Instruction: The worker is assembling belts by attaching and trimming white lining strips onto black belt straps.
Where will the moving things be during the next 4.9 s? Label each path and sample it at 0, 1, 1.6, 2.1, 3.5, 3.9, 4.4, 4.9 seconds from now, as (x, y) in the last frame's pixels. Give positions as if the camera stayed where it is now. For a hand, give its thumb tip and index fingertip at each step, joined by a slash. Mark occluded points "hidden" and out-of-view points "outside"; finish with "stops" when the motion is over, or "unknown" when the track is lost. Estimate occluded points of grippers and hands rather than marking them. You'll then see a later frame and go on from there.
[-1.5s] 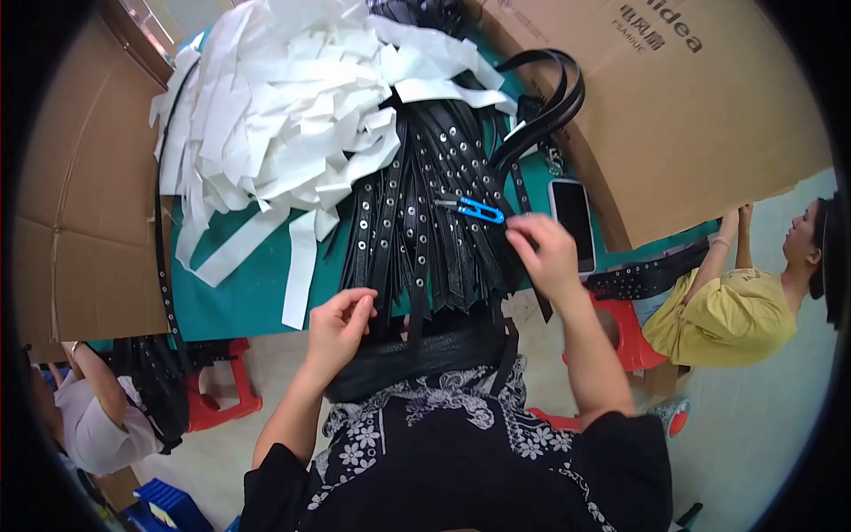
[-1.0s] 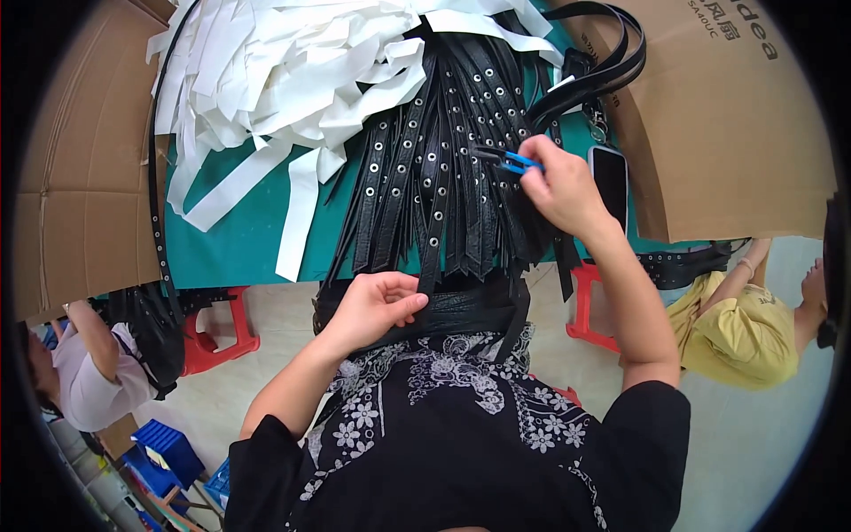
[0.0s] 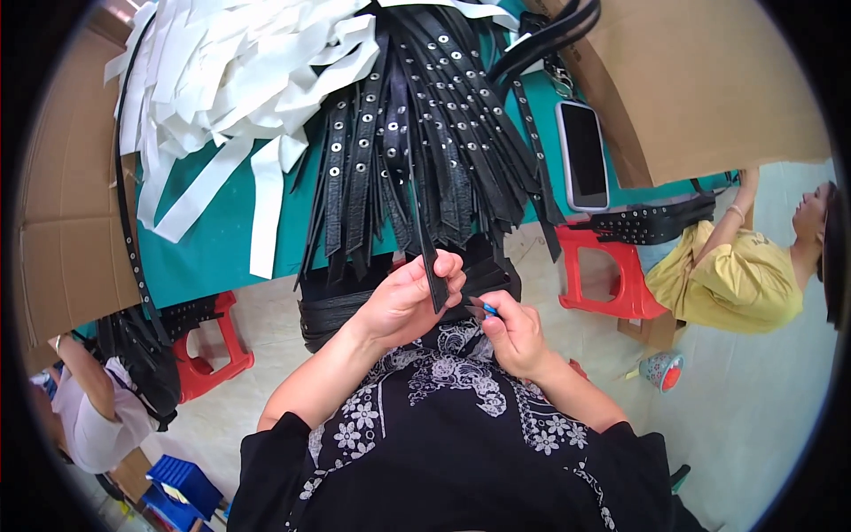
blue thread snips: (485, 309) (450, 296) (479, 282) (496, 277) (415, 159) (453, 161) (483, 334) (557, 203)
black belt strap with eyelets: (416, 206) (413, 218) (416, 186) (427, 182) (371, 195) (363, 282) (438, 308) (432, 307)
left hand: (437, 276)/(439, 274) (423, 276)/(433, 272) (419, 276)/(429, 277) (448, 252)/(451, 253) (349, 360)/(360, 363) (265, 474)/(257, 469) (442, 221)/(462, 204) (445, 283)/(469, 265)
right hand: (481, 318)/(480, 305) (450, 309)/(468, 290) (441, 300)/(445, 294) (469, 279)/(457, 286) (384, 168)/(365, 173) (414, 164)/(395, 181) (452, 339)/(441, 328) (521, 199)/(496, 194)

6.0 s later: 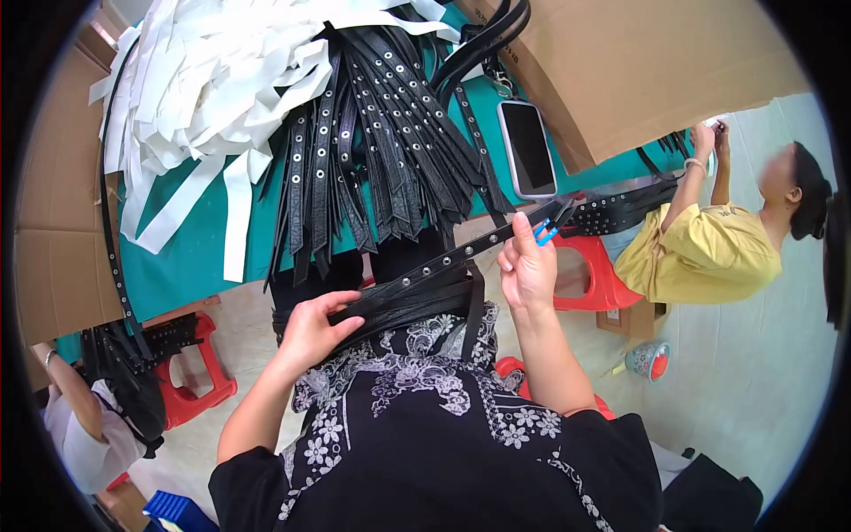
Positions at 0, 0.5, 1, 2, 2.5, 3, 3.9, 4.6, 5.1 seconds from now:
blue thread snips: (548, 229) (588, 265) (517, 298) (445, 298) (517, 125) (473, 97) (312, 226) (297, 247) (294, 252)
black belt strap with eyelets: (386, 291) (427, 308) (392, 313) (363, 317) hidden hidden hidden hidden hidden
left hand: (356, 324)/(353, 296) (295, 357)/(297, 349) (372, 335)/(372, 315) (354, 338)/(344, 286) (300, 158)/(295, 148) (372, 161)/(369, 158) (283, 284)/(280, 270) stops
right hand: (521, 216)/(526, 235) (575, 252)/(574, 270) (500, 296)/(498, 288) (442, 302)/(430, 279) (489, 124)/(473, 145) (456, 108)/(473, 114) (301, 234)/(315, 220) (306, 260)/(319, 232) (302, 264)/(313, 237)

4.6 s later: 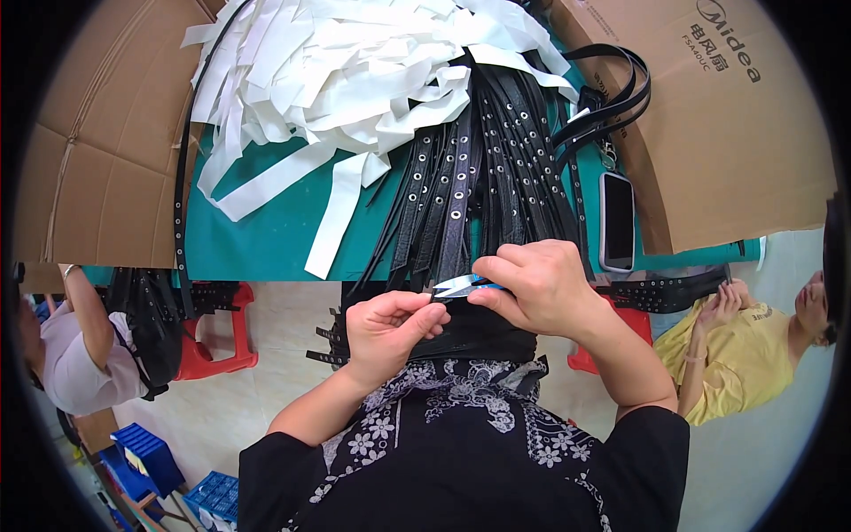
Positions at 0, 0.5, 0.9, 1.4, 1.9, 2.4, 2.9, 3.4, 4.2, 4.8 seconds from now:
blue thread snips: (467, 283) (459, 286) (464, 271) (453, 285) (454, 283) (511, 250) (491, 273) (476, 294) (477, 302) (456, 312)
black belt strap with eyelets: (460, 177) (459, 180) (452, 176) (454, 182) (457, 178) (456, 184) (459, 194) (456, 184) (449, 198) (434, 223)
left hand: (433, 309)/(433, 298) (431, 309)/(431, 300) (422, 309)/(422, 301) (414, 304)/(418, 302) (419, 308)/(423, 302) (425, 310)/(436, 318) (445, 329)/(448, 331) (443, 270)/(437, 248) (432, 262)/(448, 255) (405, 322)/(409, 319)
right hand: (476, 298)/(490, 275) (466, 300)/(481, 277) (461, 290)/(475, 271) (456, 297)/(476, 276) (458, 296)/(476, 278) (488, 251)/(478, 251) (466, 275)/(458, 283) (457, 289)/(465, 282) (452, 308)/(442, 315) (450, 325)/(451, 299)

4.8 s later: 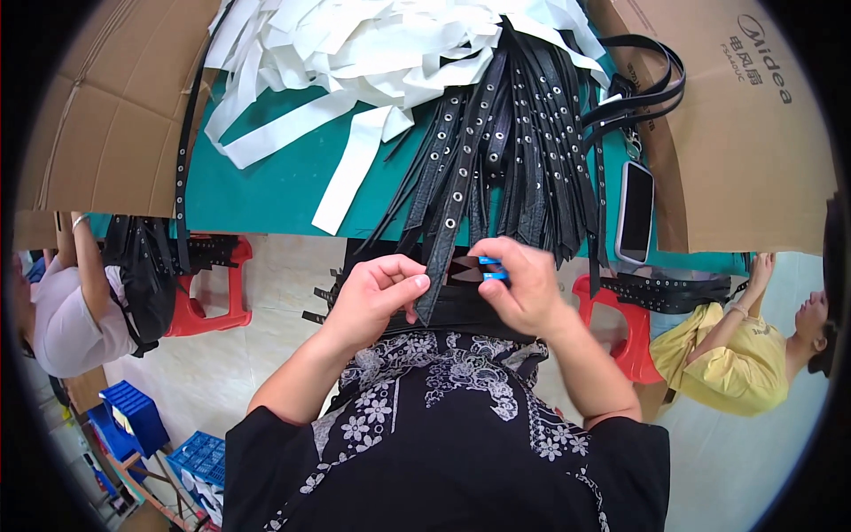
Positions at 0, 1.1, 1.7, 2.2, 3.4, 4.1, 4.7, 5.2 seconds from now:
blue thread snips: (484, 269) (444, 276) (442, 302) (429, 300) (439, 295) (489, 239) (474, 266) (506, 184)
black belt strap with eyelets: (464, 170) (455, 180) (442, 181) (441, 181) (444, 177) (483, 150) (484, 161) (481, 152)
left hand: (422, 278)/(426, 275) (397, 287)/(407, 289) (393, 282)/(398, 283) (397, 280)/(401, 282) (395, 274)/(404, 278) (423, 296)/(427, 301) (470, 169)/(481, 172) (449, 211)/(455, 206)
right hand: (477, 282)/(478, 254) (452, 288)/(465, 260) (444, 316)/(454, 286) (432, 316)/(445, 292) (440, 305)/(456, 284) (459, 242)/(447, 245) (452, 263)/(428, 269) (494, 162)/(455, 155)

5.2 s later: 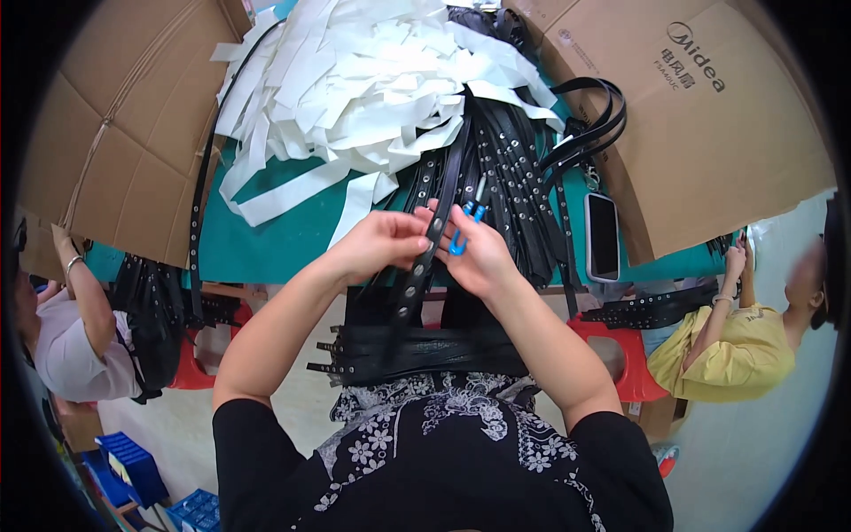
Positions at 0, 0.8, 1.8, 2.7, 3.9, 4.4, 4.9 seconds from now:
blue thread snips: (468, 221) (487, 304) (579, 226) (601, 233) (563, 392) (491, 365) (510, 308)
black belt strap with eyelets: (447, 199) (475, 276) (478, 289) (485, 276) (374, 391) hidden hidden
long black belt strap with eyelets: (205, 160) (205, 160) (205, 160) (205, 160) (205, 160) (206, 131) outside
left hand: (428, 243)/(432, 241) (476, 240)/(487, 241) (485, 274)/(495, 283) (477, 265)/(498, 291) (444, 412)/(448, 395) (189, 147)/(181, 149) outside
right hand: (457, 206)/(430, 204) (471, 305)/(455, 304) (568, 220)/(547, 218) (587, 221)/(573, 231) (549, 381)/(554, 370) (478, 365)/(483, 358) (502, 305)/(499, 296)

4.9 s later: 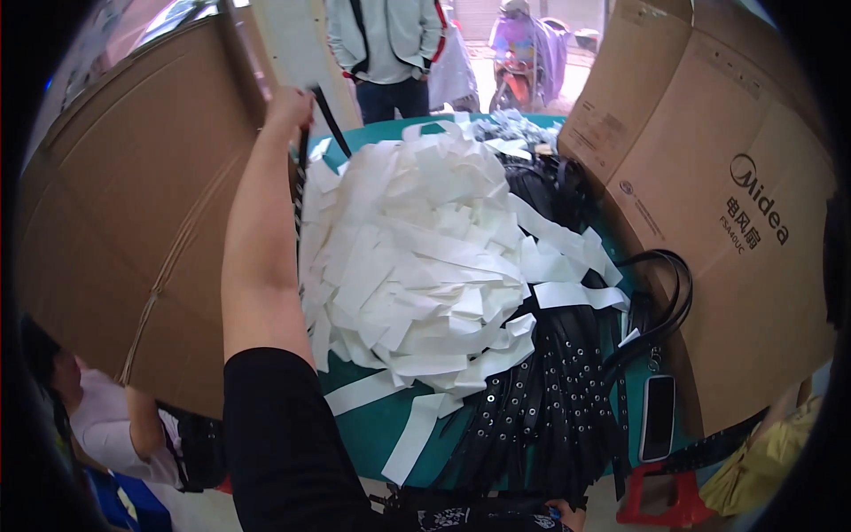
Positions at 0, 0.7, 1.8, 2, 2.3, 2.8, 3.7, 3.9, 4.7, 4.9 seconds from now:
blue thread snips: (555, 512) (558, 494) (538, 513) (543, 509) (533, 509) (539, 515) outside (523, 531) (532, 518) (531, 523)
long black belt strap with eyelets: (306, 120) (415, 237) hidden hidden hidden hidden hidden hidden hidden hidden
black belt strap with eyelets: hidden hidden (522, 450) (527, 464) (526, 468) (524, 472) (525, 479) stops
left hand: (314, 94)/(308, 111) (428, 284)/(436, 273) (505, 501)/(515, 507) (513, 527)/(519, 531) (509, 531)/outside outside outside outside outside outside
right hand: (548, 510)/(547, 501) (552, 497)/(553, 488) (524, 511)/(512, 513) (529, 507)/(518, 508) (521, 509)/(508, 511) (527, 514)/(517, 516) outside/(534, 526) outside/(530, 524) (526, 525)/(530, 514) (527, 529)/(533, 516)

